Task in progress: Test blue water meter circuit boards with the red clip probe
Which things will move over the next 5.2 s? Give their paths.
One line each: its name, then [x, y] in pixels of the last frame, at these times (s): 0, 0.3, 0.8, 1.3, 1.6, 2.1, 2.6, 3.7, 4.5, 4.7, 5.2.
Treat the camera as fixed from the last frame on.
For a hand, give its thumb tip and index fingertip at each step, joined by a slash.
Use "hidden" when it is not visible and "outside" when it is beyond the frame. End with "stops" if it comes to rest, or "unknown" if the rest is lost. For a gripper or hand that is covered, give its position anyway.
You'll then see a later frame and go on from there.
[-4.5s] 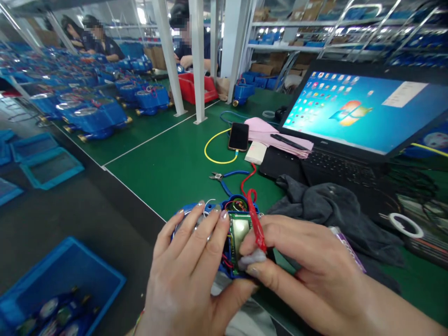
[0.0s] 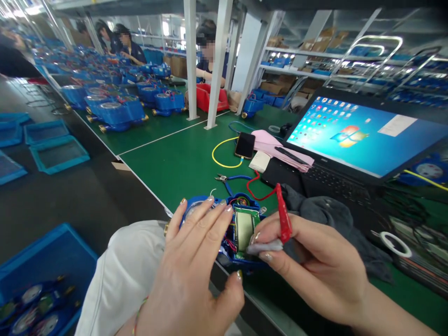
red clip probe with gray tip: [273, 245] [270, 250] [270, 255] [268, 260] [266, 266] [261, 255] [260, 253] [267, 234] [348, 202] [356, 232] [355, 298]
left hand: [229, 266]/[233, 215] [241, 263]/[237, 221] [238, 262]/[236, 224] [239, 259]/[237, 224] [240, 257]/[238, 223] [237, 262]/[235, 225] [242, 260]/[237, 225] [241, 255]/[236, 221] [237, 254]/[233, 207] [267, 286]/[288, 251] [369, 305]/[384, 297]
right hand: [260, 249]/[256, 249] [257, 252]/[250, 251] [261, 261]/[254, 258] [258, 261]/[250, 258] [258, 267]/[248, 262] [252, 258]/[248, 258] [254, 253]/[249, 258] [256, 237]/[257, 240] [340, 205]/[334, 200] [363, 237]/[338, 216] [353, 282]/[337, 284]

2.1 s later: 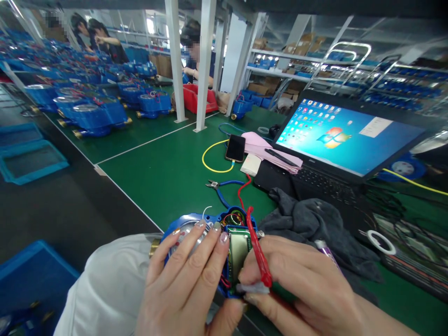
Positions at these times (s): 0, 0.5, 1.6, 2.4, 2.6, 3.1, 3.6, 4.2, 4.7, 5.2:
red clip probe with gray tip: [259, 287] [259, 285] [265, 260] [346, 214] [354, 245] [357, 315] [309, 262] [317, 269] stops
purple lighter: [326, 252] [326, 252] [326, 252] [326, 252] [326, 252] [326, 252] [348, 255] [348, 279] stops
left hand: [232, 289]/[229, 247] [238, 290]/[231, 248] [237, 282]/[230, 243] [233, 281]/[226, 230] [269, 329]/[296, 308] [372, 325]/[386, 314] [310, 270]/[307, 274] [312, 276]/[313, 285] [310, 277]/[313, 282] [309, 277]/[311, 283]
right hand: [250, 291]/[245, 292] [251, 285]/[246, 293] [253, 265]/[254, 268] [338, 218]/[330, 211] [363, 251]/[335, 227] [353, 296]/[336, 296] [349, 259]/[340, 254] [334, 281]/[339, 281] stops

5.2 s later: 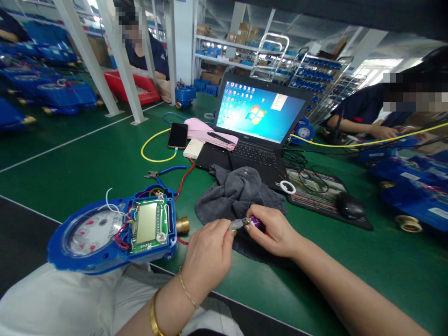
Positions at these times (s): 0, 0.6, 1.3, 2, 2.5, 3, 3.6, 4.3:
blue water meter with open circuit board: [119, 233] [119, 233] [119, 233] [119, 233] [119, 233] [119, 233] [127, 247] [122, 255]
red clip probe with gray tip: [236, 225] [236, 225] [233, 224] [235, 226] [229, 221] [229, 239] [205, 211] [143, 276]
purple lighter: [255, 222] [256, 222] [267, 215] [256, 217] [260, 195] hidden hidden hidden
left hand: [228, 230]/[233, 235] [229, 231]/[234, 233] [227, 230]/[231, 232] [230, 232]/[231, 238] [226, 228]/[231, 228] [216, 247]/[234, 229] [134, 269]/[116, 224] [142, 281]/[128, 238]
right hand: [246, 225]/[250, 228] [247, 225]/[251, 228] [251, 214]/[250, 216] [242, 220]/[249, 226] [253, 207]/[250, 186] [230, 234]/[226, 250] [202, 215]/[201, 205] [147, 277]/[112, 289]

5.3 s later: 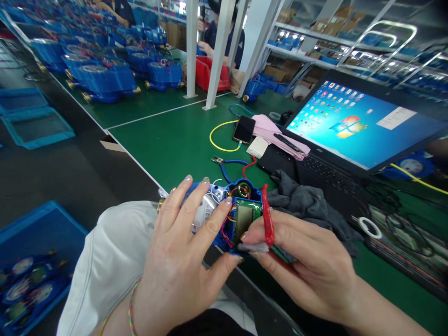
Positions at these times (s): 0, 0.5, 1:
blue water meter with open circuit board: [220, 218] [218, 205] [218, 203]
red clip probe with gray tip: [260, 246] [254, 229] [253, 228]
left hand: [230, 243]/[231, 207] [223, 222]/[226, 194] [224, 221]/[225, 193]
right hand: [255, 247]/[245, 244] [252, 230]/[241, 226] [250, 231]/[242, 230]

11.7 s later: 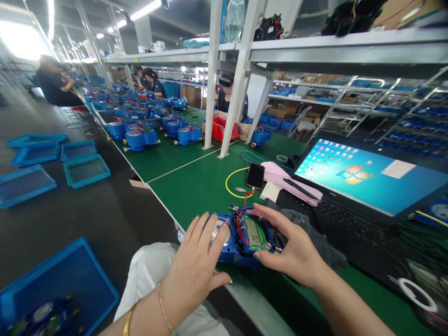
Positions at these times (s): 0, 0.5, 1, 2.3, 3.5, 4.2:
blue water meter with open circuit board: [234, 239] [236, 244] [236, 242] [237, 244] [235, 241] [245, 239]
left hand: [228, 275]/[228, 227] [227, 225]/[236, 206] [234, 214]/[234, 219] [237, 204]/[236, 210] [220, 212]/[223, 217] [231, 208]/[230, 210]
right hand: [258, 249]/[256, 207] [268, 211]/[262, 201] [271, 221]/[262, 198] [271, 247]/[267, 206] [304, 234]/[301, 230] [267, 207]/[261, 208]

